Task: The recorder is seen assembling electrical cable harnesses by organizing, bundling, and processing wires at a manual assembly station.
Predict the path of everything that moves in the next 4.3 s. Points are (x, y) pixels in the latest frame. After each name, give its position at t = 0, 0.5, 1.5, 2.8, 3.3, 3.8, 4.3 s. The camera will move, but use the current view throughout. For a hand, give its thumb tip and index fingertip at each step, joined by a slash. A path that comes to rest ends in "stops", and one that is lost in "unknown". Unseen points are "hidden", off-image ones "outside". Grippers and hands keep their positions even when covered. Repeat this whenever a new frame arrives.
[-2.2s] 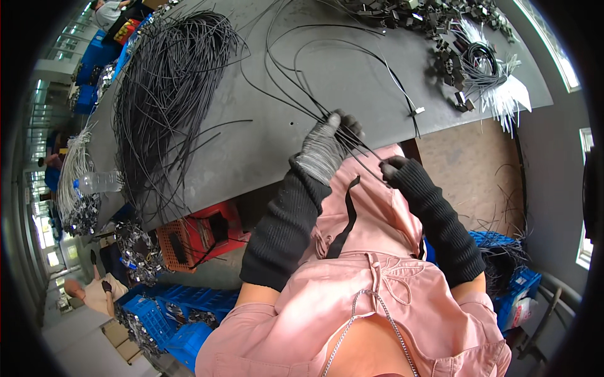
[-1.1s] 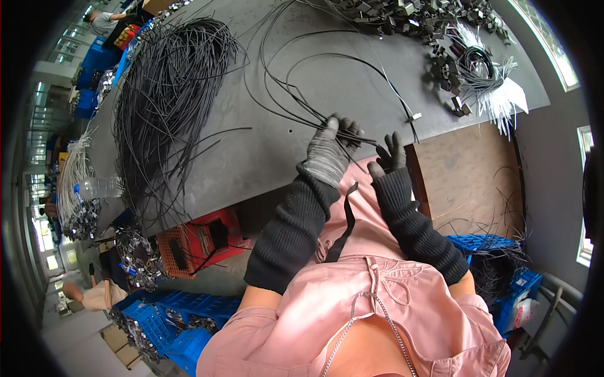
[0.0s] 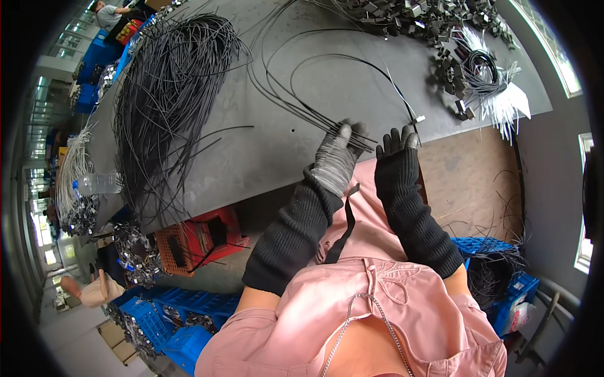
bunch of thin black sleeving tubes: (283, 100) (343, 102) (267, 94) (255, 96) (250, 79) (226, 75) (224, 81)
white wire with metal end piece: (397, 90) (397, 90) (394, 81) (380, 125) (363, 141) (373, 146) (369, 147)
left hand: (350, 129)/(354, 125) (347, 199)/(351, 183) (312, 131)/(315, 127) (301, 113)/(304, 109) (287, 80)/(294, 76) (256, 69)/(262, 66) (254, 73)/(261, 71)
right hand: (412, 135)/(400, 126) (346, 133)/(329, 131) (406, 105)/(410, 96) (433, 202)/(425, 198) (426, 238)/(423, 236) (438, 266)/(437, 262) (440, 263)/(438, 260)

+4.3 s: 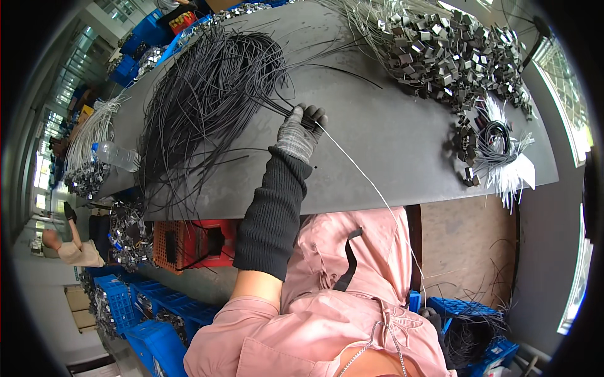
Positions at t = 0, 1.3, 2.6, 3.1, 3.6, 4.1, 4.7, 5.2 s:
bunch of thin black sleeving tubes: (272, 105) (299, 105) (322, 102) (323, 100) (335, 107) (364, 106) (327, 99) (331, 97)
white wire with metal end piece: (381, 196) (387, 205) (386, 208) (394, 210) (395, 212) (417, 197) (396, 208) (395, 206)
left hand: (299, 106)/(306, 106) (335, 125)/(339, 128) (364, 146)/(364, 144) (349, 127)/(357, 135) (373, 146)/(377, 151) (401, 153)/(405, 160) (358, 121)/(363, 127) (363, 126)/(369, 133)
right hand: (422, 316)/(421, 313) (419, 294)/(422, 289) (415, 279)/(413, 279) (425, 273)/(423, 281) (423, 272)/(420, 270) (420, 223)/(416, 212) (412, 242)/(406, 237) (409, 240)/(402, 234)

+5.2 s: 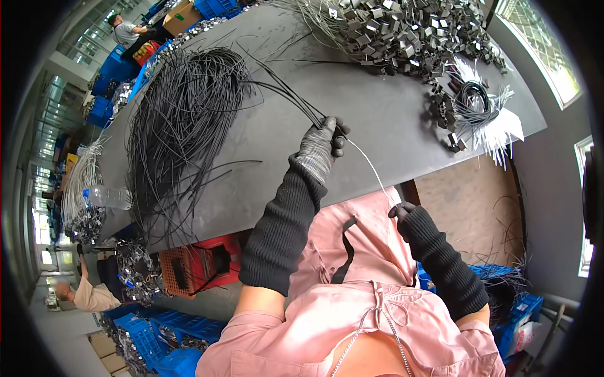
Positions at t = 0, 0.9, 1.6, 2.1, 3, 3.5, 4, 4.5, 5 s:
bunch of thin black sleeving tubes: (293, 97) (305, 106) (289, 105) (311, 103) (313, 106) (292, 108) (290, 111) (294, 115) (288, 113)
white wire with metal end piece: (383, 188) (368, 179) (376, 190) (376, 182) (369, 182) (367, 185) (357, 193) (354, 192) (349, 191)
left hand: (332, 117)/(339, 123) (342, 129)/(349, 135) (319, 114)/(327, 116) (347, 129)/(353, 135) (346, 131)/(353, 137) (325, 113)/(334, 113) (325, 118)/(331, 119) (329, 127)/(336, 131) (323, 125)/(329, 127)
right hand: (404, 219)/(395, 215) (384, 200)/(375, 194) (393, 214)/(385, 209) (382, 191)/(376, 189) (380, 200)/(375, 204) (381, 211)/(374, 208) (366, 225)/(360, 222) (372, 220)/(365, 215) (361, 218)/(356, 216)

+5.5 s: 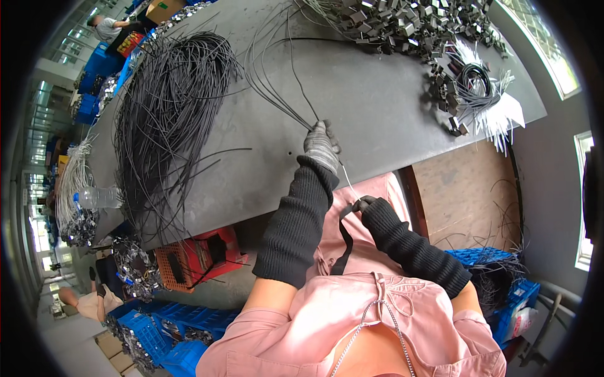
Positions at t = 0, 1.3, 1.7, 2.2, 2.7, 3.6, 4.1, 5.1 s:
bunch of thin black sleeving tubes: (283, 104) (274, 114) (274, 106) (277, 113) (271, 106) (276, 104) (270, 100) (303, 115)
white wire with metal end piece: (349, 183) (352, 186) (349, 191) (359, 175) (362, 201) (353, 176) (350, 183) (358, 182)
left hand: (320, 120)/(327, 123) (304, 121)/(313, 118) (307, 118)/(315, 121) (312, 124)/(320, 120) (307, 120)/(316, 122) (314, 113)/(321, 114) (305, 104)/(313, 103) (343, 145)/(351, 147)
right hand: (363, 212)/(357, 209) (366, 211)/(359, 208) (360, 213)/(355, 210) (368, 195)/(362, 191) (370, 217)/(367, 213) (367, 208)/(361, 205) (366, 223)/(358, 214) (363, 205)/(359, 195)

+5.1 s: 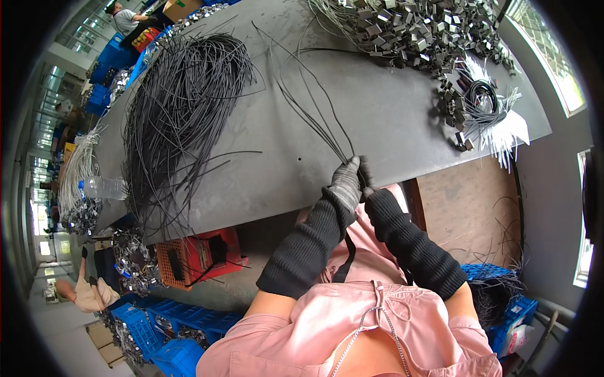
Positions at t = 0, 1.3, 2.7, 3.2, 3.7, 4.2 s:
bunch of thin black sleeving tubes: (316, 123) (298, 122) (296, 104) (297, 107) (277, 101) (294, 113)
white wire with metal end piece: (365, 191) (358, 190) (366, 193) (352, 195) (349, 189) (352, 198)
left hand: (353, 154)/(360, 156) (339, 152)/(345, 156) (325, 110)/(334, 111) (333, 121)/(340, 122) (308, 109)/(318, 108) (328, 135)/(335, 138)
right hand: (368, 214)/(365, 203) (366, 212)/(362, 202) (389, 234)/(392, 240) (357, 226)/(351, 221) (361, 222)/(354, 231) (356, 241)/(353, 235)

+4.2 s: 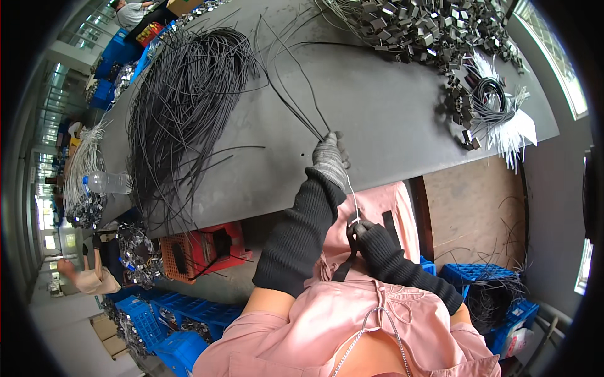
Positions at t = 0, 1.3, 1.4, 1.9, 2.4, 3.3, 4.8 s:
bunch of thin black sleeving tubes: (295, 108) (295, 116) (281, 107) (289, 101) (296, 118) (276, 86) (314, 113)
white wire with metal end piece: (354, 195) (381, 198) (381, 185) (351, 207) (363, 208) (353, 184) (373, 184)
left hand: (330, 130)/(338, 134) (328, 125)/(334, 127) (322, 118)/(329, 120) (323, 112)/(332, 113) (332, 133)/(338, 133) (314, 94)/(321, 94) (358, 141)/(366, 143)
right hand: (358, 239)/(354, 234) (367, 230)/(362, 224) (369, 219)/(364, 209) (356, 234)/(350, 213) (365, 223)/(362, 219) (359, 216)/(354, 207) (378, 202)/(374, 195)

